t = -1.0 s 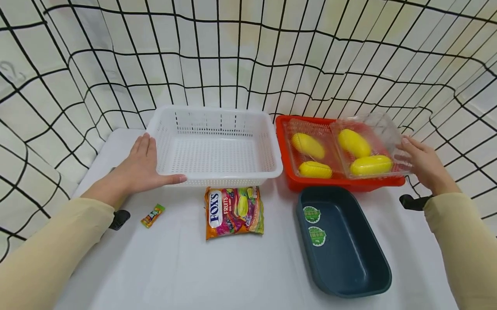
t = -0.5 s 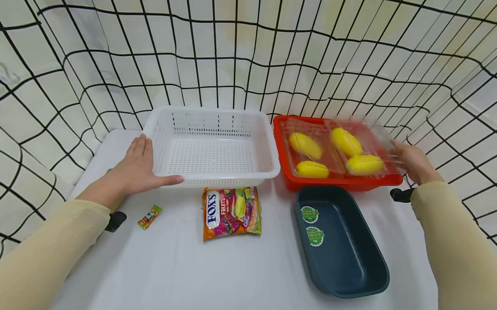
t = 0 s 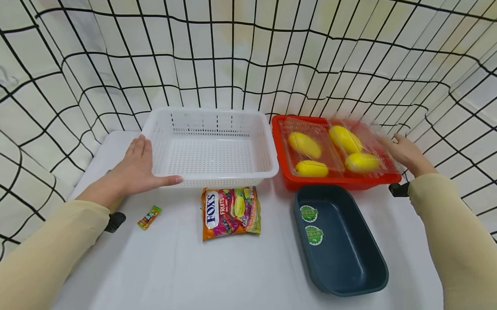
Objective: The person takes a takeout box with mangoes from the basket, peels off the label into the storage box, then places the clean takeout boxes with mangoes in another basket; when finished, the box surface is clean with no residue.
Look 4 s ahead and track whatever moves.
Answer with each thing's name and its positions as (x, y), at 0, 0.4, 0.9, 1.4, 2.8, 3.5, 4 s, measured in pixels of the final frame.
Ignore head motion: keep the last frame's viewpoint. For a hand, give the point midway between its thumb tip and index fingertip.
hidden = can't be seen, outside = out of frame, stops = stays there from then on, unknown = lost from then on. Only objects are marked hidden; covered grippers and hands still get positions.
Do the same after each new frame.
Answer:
left hand: (156, 159) (156, 159) (156, 159) (154, 160) (154, 159) (158, 172) (172, 196)
right hand: (378, 134) (358, 133) (354, 134) (355, 137) (269, 160) (262, 192) (295, 199)

